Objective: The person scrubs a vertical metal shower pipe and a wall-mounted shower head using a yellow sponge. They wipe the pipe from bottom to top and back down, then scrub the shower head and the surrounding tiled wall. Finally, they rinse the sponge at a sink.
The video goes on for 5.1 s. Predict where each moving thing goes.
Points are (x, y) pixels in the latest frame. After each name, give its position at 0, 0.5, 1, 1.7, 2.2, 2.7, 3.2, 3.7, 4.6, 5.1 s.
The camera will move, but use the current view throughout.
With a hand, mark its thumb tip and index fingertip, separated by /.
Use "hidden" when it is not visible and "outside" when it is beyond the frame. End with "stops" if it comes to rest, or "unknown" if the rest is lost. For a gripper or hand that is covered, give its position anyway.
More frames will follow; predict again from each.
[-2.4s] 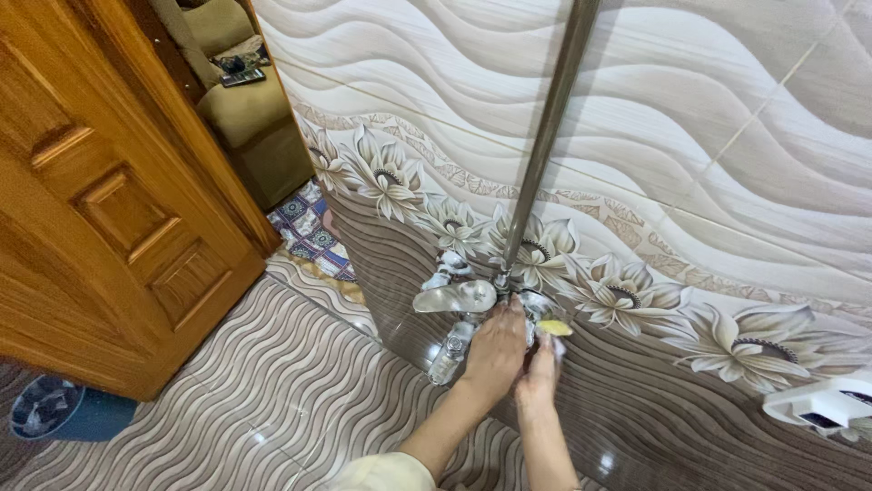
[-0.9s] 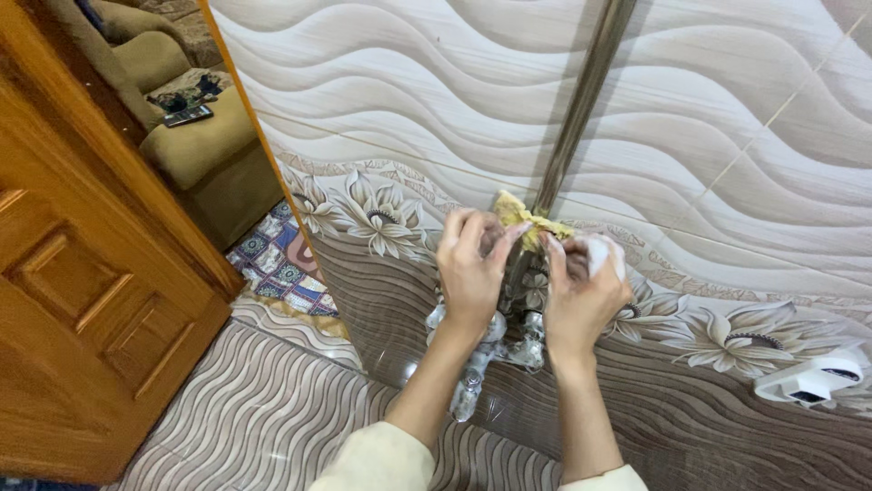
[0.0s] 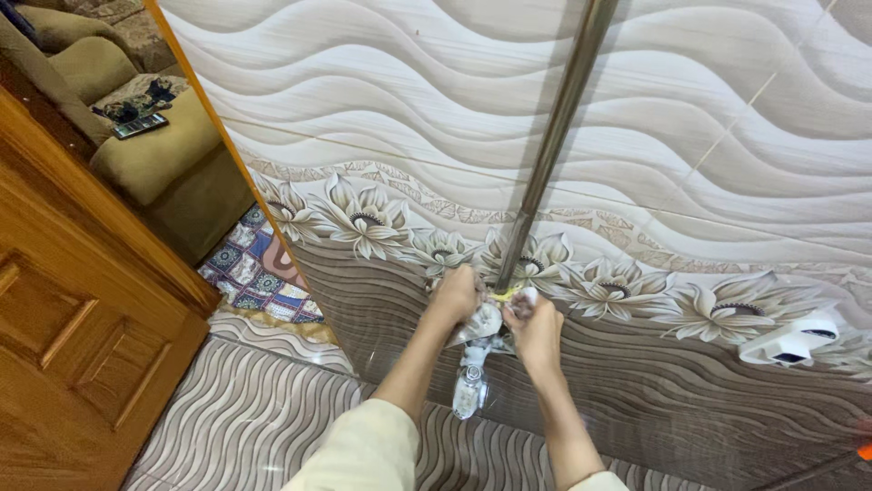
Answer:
yellow sponge: (503, 296) (518, 241) (498, 302) (531, 255) (637, 116) (605, 169) (576, 241) (648, 111) (535, 291) (525, 308)
left hand: (477, 291)/(473, 286) (493, 258)/(494, 238) (483, 305)/(469, 303) (510, 257)/(507, 251) (607, 137)/(593, 112) (576, 188)/(574, 168) (550, 253)/(548, 239) (616, 126)/(610, 101) (516, 301)/(510, 282) (508, 347)/(502, 334)
right hand: (507, 309)/(516, 304) (522, 255)/(533, 237) (493, 316)/(505, 307) (516, 273)/(541, 252) (623, 150)/(659, 133) (591, 204)/(625, 176) (568, 263)/(589, 241) (636, 141)/(659, 116) (541, 302)/(545, 287) (525, 316)/(536, 304)

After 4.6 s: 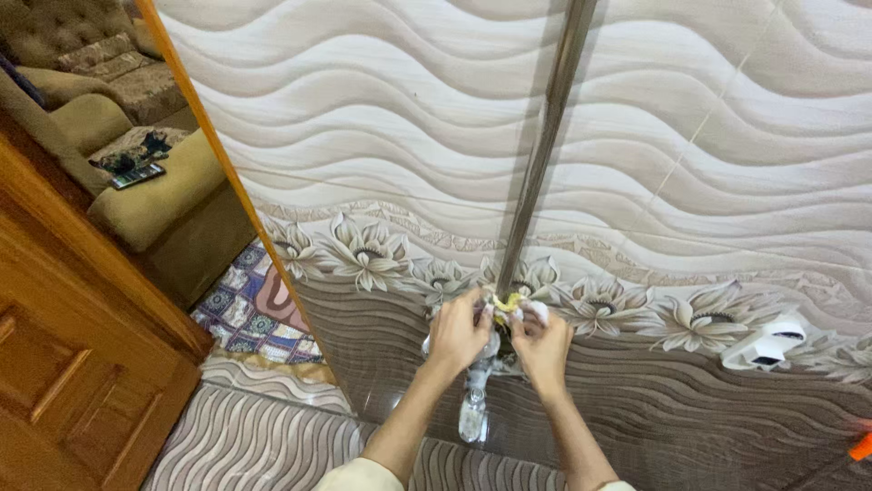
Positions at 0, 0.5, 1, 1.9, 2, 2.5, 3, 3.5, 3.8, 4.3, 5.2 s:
yellow sponge: (507, 304) (502, 324) (491, 329) (494, 337) (494, 336) (483, 332) (444, 309) (465, 323) (465, 332) (473, 325) hidden
left hand: (490, 314)/(484, 298) (488, 361)/(481, 350) (471, 371)/(461, 352) (475, 372)/(458, 339) (475, 368)/(458, 343) (478, 329)/(471, 332) (450, 313)/(443, 299) (465, 330)/(459, 326) (458, 333)/(452, 331) (461, 322)/(460, 317) (477, 332)/(477, 332)
right hand: (513, 314)/(516, 301) (503, 333)/(512, 321) (496, 341)/(496, 331) (499, 351)/(501, 335) (505, 346)/(511, 329) (495, 342)/(495, 333) (488, 327)/(483, 318) (491, 348)/(493, 333) (493, 353)/(494, 344) (499, 355)/(502, 343) (488, 321)/(491, 319)

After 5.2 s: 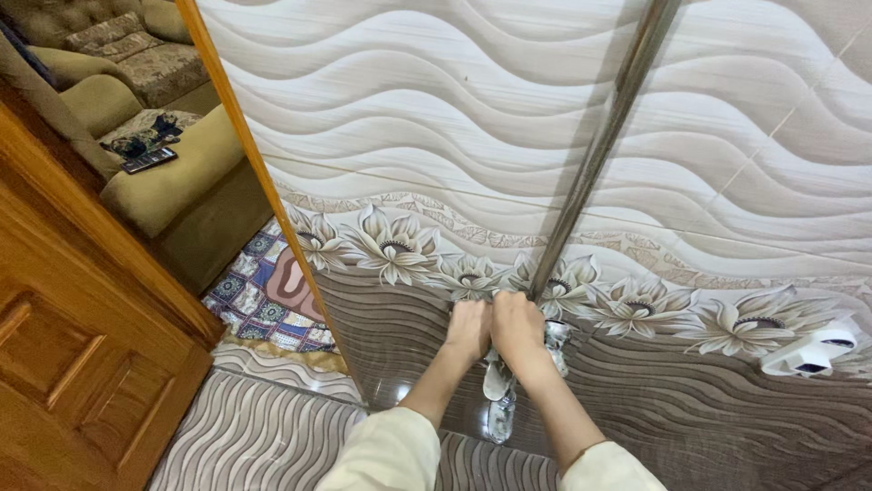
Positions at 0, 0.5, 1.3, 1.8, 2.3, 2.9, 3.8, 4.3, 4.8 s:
yellow sponge: hidden hidden hidden (510, 307) (519, 309) (506, 293) (550, 235) (549, 246) (592, 128)
left hand: (488, 319)/(488, 319) (495, 316)/(493, 315) (517, 335)/(489, 301) (516, 328)/(496, 317) (510, 309)/(512, 288) (490, 290)/(473, 275) (534, 262)/(529, 232) (527, 268)/(531, 245) (564, 160)/(570, 128)
right hand: (500, 309)/(504, 307) (496, 305)/(502, 301) (529, 332)/(532, 332) (527, 323)/(528, 317) (532, 319)/(531, 300) (529, 300)/(537, 294) (543, 255)/(561, 236) (543, 262)/(571, 242) (587, 164)/(608, 138)

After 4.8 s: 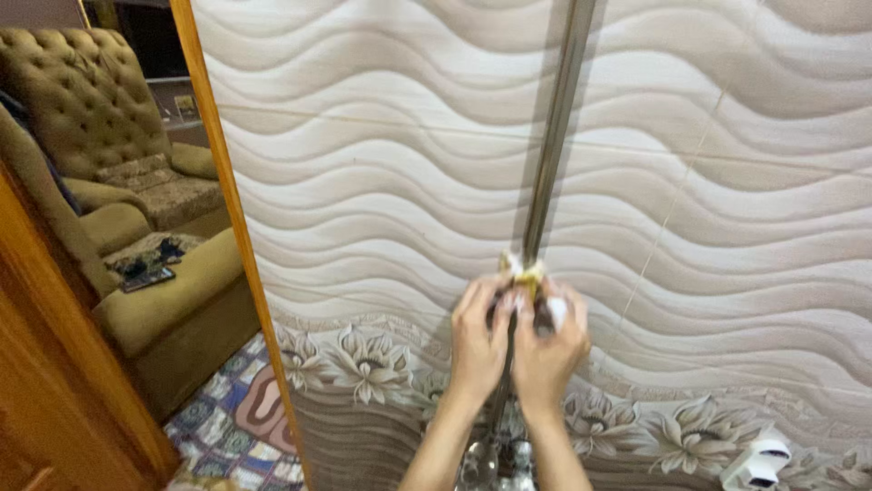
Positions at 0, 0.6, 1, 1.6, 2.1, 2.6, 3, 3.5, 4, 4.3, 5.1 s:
yellow sponge: (525, 274) (537, 214) (529, 254) (531, 227) (567, 117) (580, 69) outside outside outside outside (555, 73)
left hand: (505, 296)/(508, 274) (510, 251)/(523, 215) (511, 293)/(519, 250) (516, 268)/(522, 227) (543, 170)/(555, 121) (541, 125)/(553, 77) (586, 38)/outside (579, 14)/outside (547, 12)/outside outside (555, 89)/(546, 60)
right hand: (526, 299)/(538, 281) (544, 236)/(555, 218) (538, 284)/(549, 252) (539, 261)/(544, 231) (563, 154)/(583, 132) (558, 120)/(586, 76) outside outside (573, 29)/outside outside (571, 104)/(590, 61)

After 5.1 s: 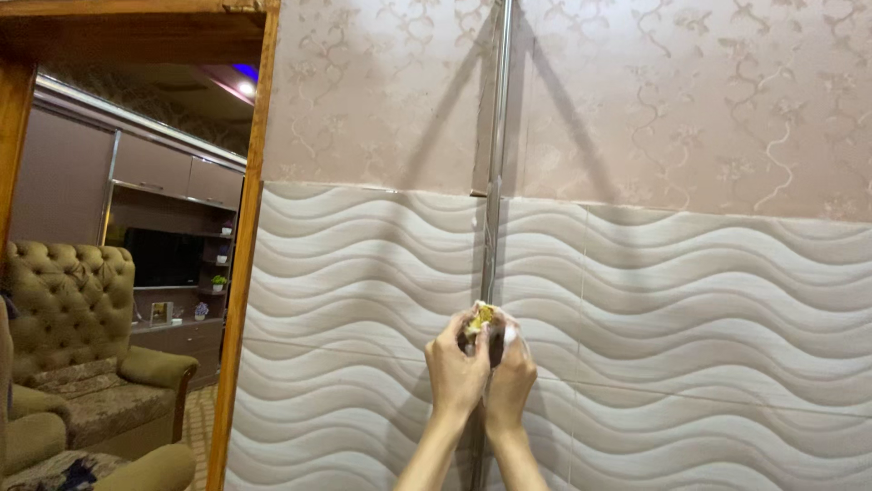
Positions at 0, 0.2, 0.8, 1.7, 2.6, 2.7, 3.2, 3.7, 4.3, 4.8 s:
yellow sponge: (482, 316) (485, 329) (506, 213) (506, 90) (498, 92) (499, 100) (496, 136) (494, 97) (518, 83) (542, 69)
left hand: (483, 326)/(476, 309) (486, 337)/(480, 319) (503, 233)/(500, 221) (500, 103)/(505, 97) (496, 99)/(502, 91) (497, 107)/(501, 96) (495, 143)/(496, 135) (483, 107)/(486, 110) (507, 115)/(522, 82) (518, 53)/(553, 1)
right hand: (494, 334)/(502, 310) (493, 352)/(500, 329) (508, 240)/(510, 212) (501, 119)/(504, 95) (500, 103)/(499, 88) (497, 107)/(501, 99) (499, 138)/(500, 136) (489, 124)/(487, 100) (500, 128)/(504, 126) (542, 70)/(566, 27)

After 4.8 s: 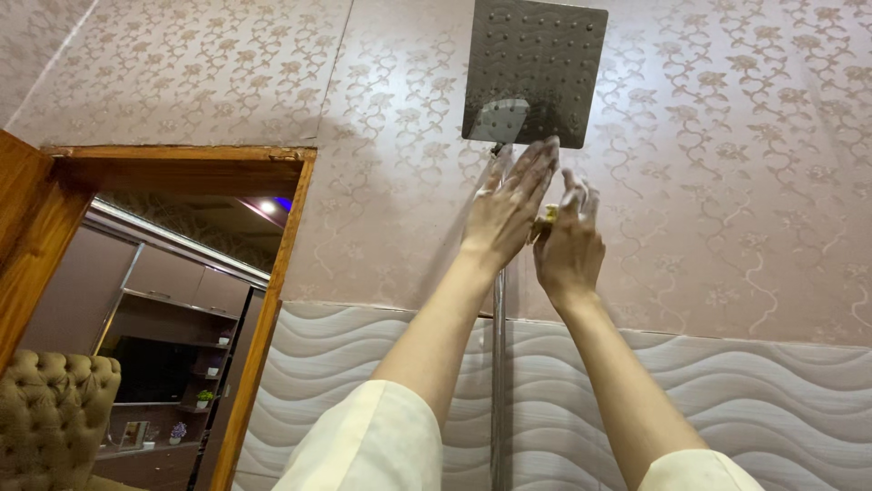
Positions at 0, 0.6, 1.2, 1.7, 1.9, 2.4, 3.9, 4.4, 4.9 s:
yellow sponge: (550, 215) (579, 144) (464, 152) (470, 162) (484, 158) (474, 188) (548, 450) outside outside
left hand: (525, 200)/(555, 156) (487, 190)/(498, 131) (452, 166)/(452, 133) (441, 164)/(453, 142) (438, 159)/(455, 140) (447, 168)/(463, 149) outside/(542, 454) outside outside
right hand: (550, 217)/(571, 178) (564, 167)/(571, 145) (474, 157)/(473, 154) (475, 163)/(481, 156) (491, 163)/(488, 159) (476, 198)/(477, 184) (541, 488)/(538, 468) outside outside

